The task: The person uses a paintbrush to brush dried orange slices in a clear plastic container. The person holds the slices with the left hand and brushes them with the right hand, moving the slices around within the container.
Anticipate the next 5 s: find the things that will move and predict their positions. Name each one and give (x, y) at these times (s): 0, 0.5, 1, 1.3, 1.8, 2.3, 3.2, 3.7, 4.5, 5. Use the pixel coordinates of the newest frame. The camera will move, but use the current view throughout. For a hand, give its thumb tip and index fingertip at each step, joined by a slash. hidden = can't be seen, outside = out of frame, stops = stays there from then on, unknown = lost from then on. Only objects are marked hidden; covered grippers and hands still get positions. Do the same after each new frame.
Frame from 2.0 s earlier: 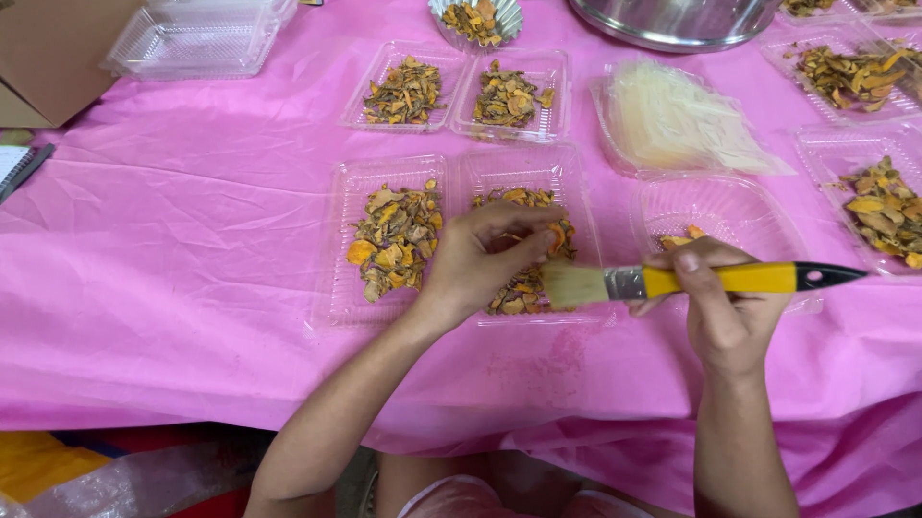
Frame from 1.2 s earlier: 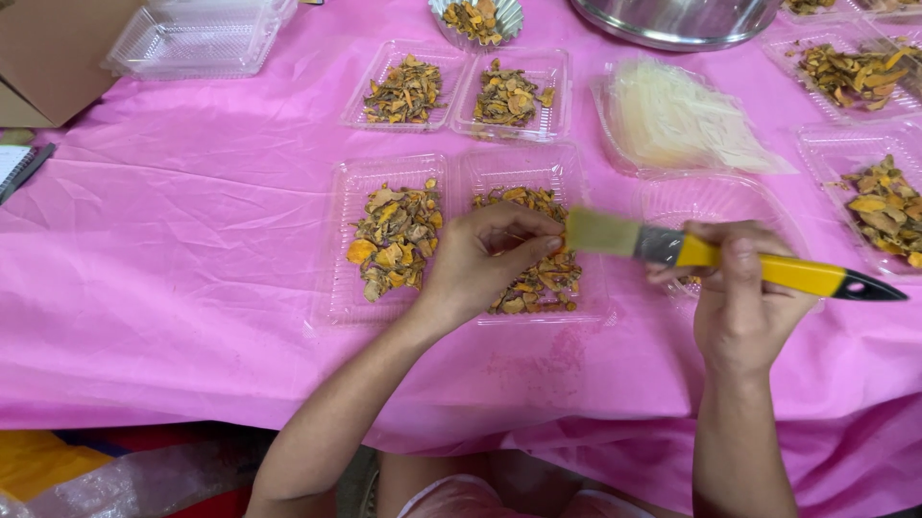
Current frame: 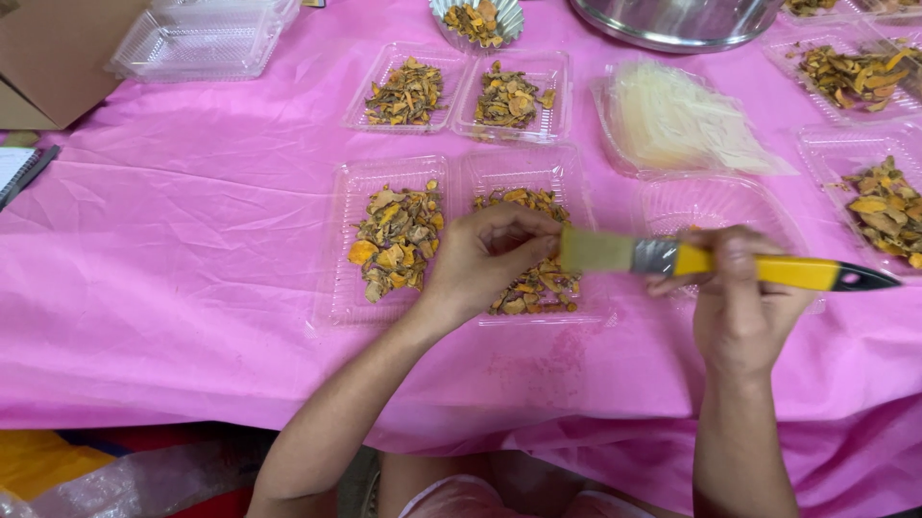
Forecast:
yellow-handled paintbrush: (728, 265) (698, 274) (716, 268) (734, 260) (731, 260) (717, 272) (724, 262) (730, 266) (694, 277) (694, 281)
right hand: (722, 247)/(712, 246) (682, 260)/(676, 252) (712, 248)/(702, 250) (733, 234)/(706, 241) (731, 236)/(703, 239) (705, 249)/(688, 254) (705, 242)/(688, 242) (710, 248)/(702, 238) (669, 280)/(657, 260) (666, 281)/(654, 266)

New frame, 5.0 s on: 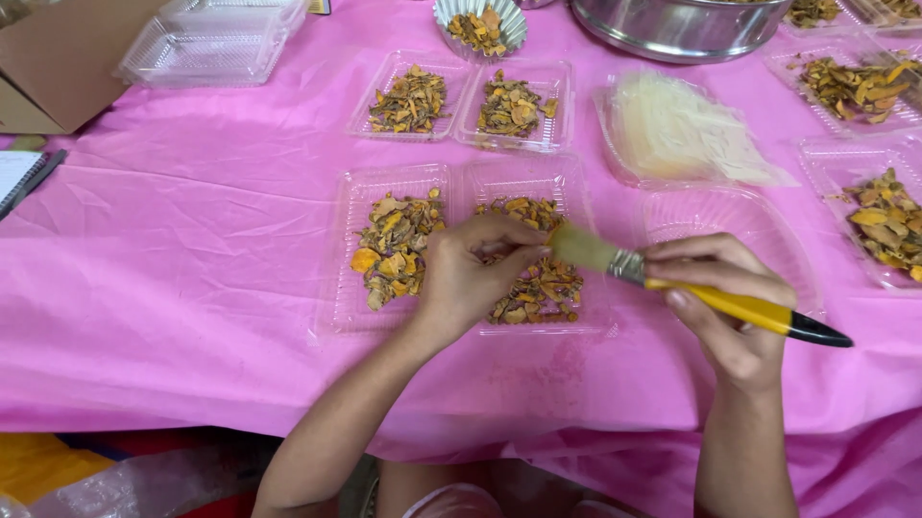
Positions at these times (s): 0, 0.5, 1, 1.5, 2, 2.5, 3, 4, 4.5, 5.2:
yellow-handled paintbrush: (694, 289) (701, 280) (809, 291) (851, 269) outside (898, 287) (853, 285) (694, 273) (695, 275) (712, 272)
left hand: (543, 247)/(543, 239) (548, 253)/(544, 248) (552, 248)/(557, 238) (651, 215)/(671, 204) (525, 269)/(527, 247) (501, 254)/(514, 241) (485, 261)/(507, 250) (546, 257)/(538, 252) (545, 255)/(547, 243) (548, 264)/(548, 255)
right hand: (666, 289)/(655, 273) (676, 280)/(668, 265) (866, 312)/(852, 290) (909, 282)/(910, 272) outside (919, 296)/(894, 259) (892, 255)/(860, 259) (689, 255)/(665, 256) (697, 256)/(688, 263) (719, 254)/(702, 250)

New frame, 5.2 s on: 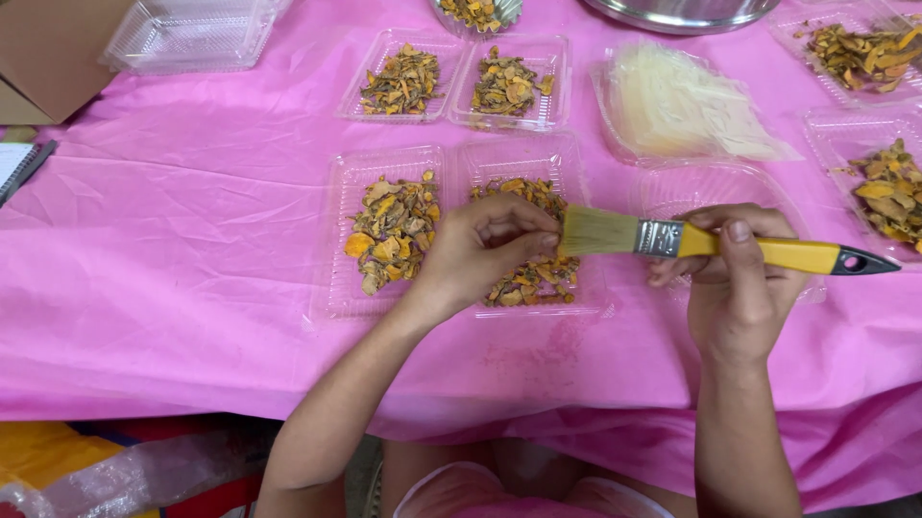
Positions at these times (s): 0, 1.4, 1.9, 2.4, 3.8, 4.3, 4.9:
yellow-handled paintbrush: (723, 246) (718, 242) (708, 254) (724, 237) (702, 239) (703, 235) (694, 259)
right hand: (732, 228)/(713, 224) (724, 222)/(714, 227) (708, 229)/(693, 244) (730, 218)/(717, 222) (707, 218)/(691, 225) (717, 212)/(690, 220) (698, 231)/(666, 247)

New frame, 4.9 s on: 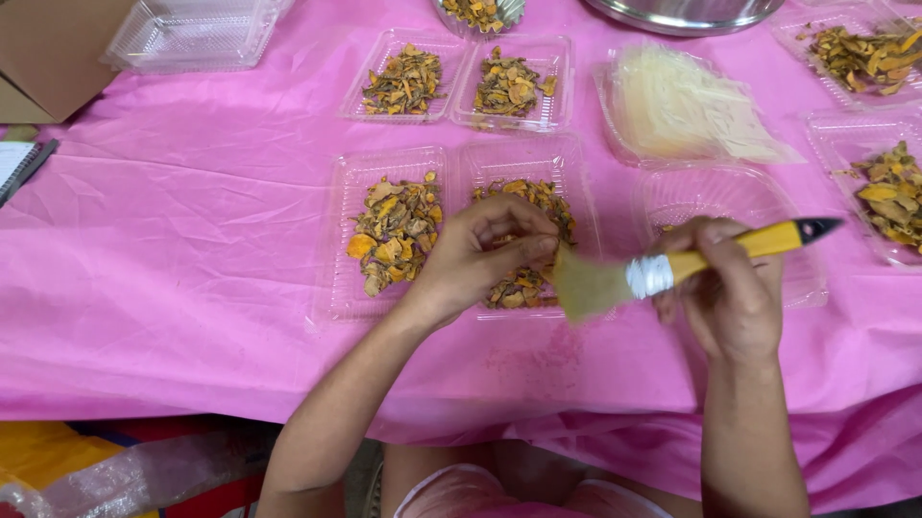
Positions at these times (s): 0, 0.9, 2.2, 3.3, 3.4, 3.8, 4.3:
yellow-handled paintbrush: (697, 260) (702, 256) (706, 268) (700, 270) (719, 255) (692, 281) (713, 263)
dried orange slice: (559, 243) (548, 230) (550, 225) (552, 228) stops
left hand: (551, 245)/(548, 236) (536, 230)/(541, 221) (542, 229)/(525, 247) (543, 232)/(532, 250) (543, 232)/(532, 249) (545, 235)/(527, 253) (543, 237)/(534, 248)
right hand: (701, 233)/(669, 248) (704, 227)/(679, 245) (688, 244)/(662, 250) (684, 248)/(660, 251) (711, 234)/(691, 234) (673, 262)/(656, 263) (703, 243)/(683, 249)

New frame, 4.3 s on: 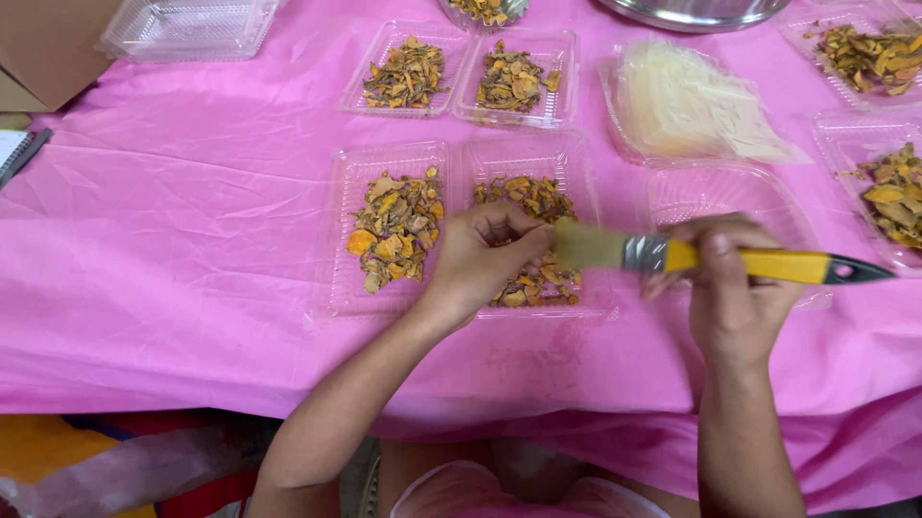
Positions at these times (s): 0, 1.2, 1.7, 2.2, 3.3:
right hand: (710, 239)/(691, 245) (700, 247)/(680, 250) (721, 242)/(699, 229) (685, 255)/(686, 224) (679, 262)/(678, 238)

